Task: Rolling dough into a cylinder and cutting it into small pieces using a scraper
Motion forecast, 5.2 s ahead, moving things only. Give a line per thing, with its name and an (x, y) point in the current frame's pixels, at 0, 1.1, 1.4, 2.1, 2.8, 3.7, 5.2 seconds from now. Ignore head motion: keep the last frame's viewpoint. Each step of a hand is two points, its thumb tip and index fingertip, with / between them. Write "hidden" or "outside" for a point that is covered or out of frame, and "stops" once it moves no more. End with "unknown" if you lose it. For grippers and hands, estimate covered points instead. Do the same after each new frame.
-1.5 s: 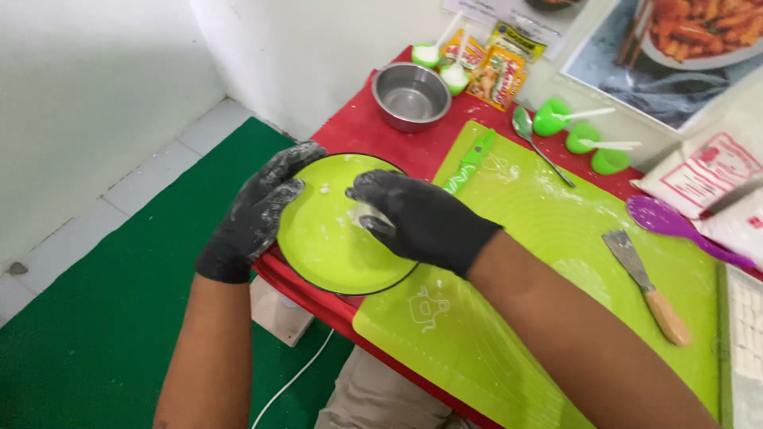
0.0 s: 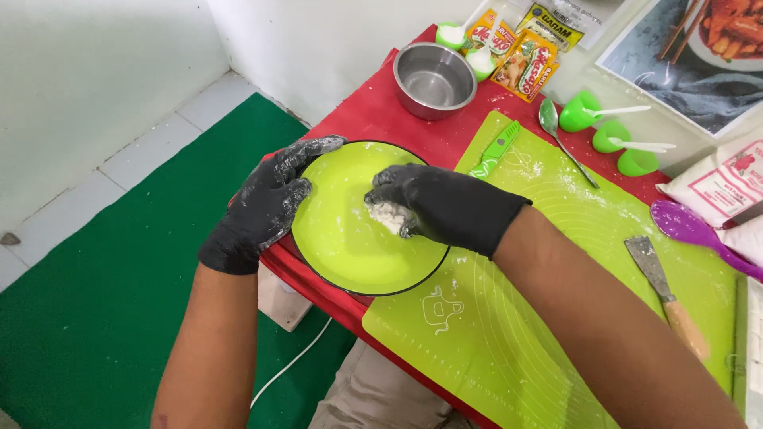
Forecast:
lump of white dough: (389, 216) (383, 210) (385, 218) (405, 181) stops
left hand: (336, 174)/(335, 131) (332, 181)/(334, 133) (325, 179)/(332, 136) (317, 169)/(322, 130) (297, 160)/(313, 136) stops
right hand: (393, 231)/(372, 202) (391, 228)/(365, 200) (386, 233)/(373, 219) (483, 88)/(478, 83) (731, 126)/(732, 122) (695, 137)/(685, 118) (633, 104)/(629, 111)

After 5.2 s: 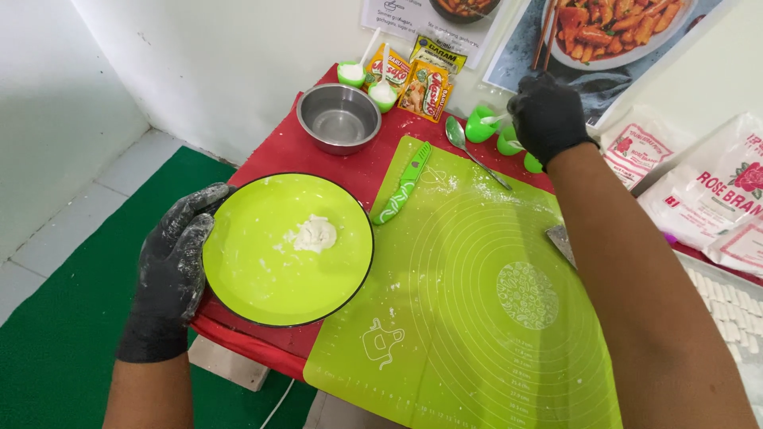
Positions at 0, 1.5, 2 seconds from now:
lime green plate with black rim: (287, 249) (294, 204) (293, 203)
small white plastic spoon: (503, 116) (365, 111) (356, 119)
left hand: (207, 221)/(219, 195) (218, 170)/(221, 151) (211, 174)/(216, 153)
right hand: (521, 108)/(520, 114) (391, 111)/(378, 102) (383, 111)/(374, 102)

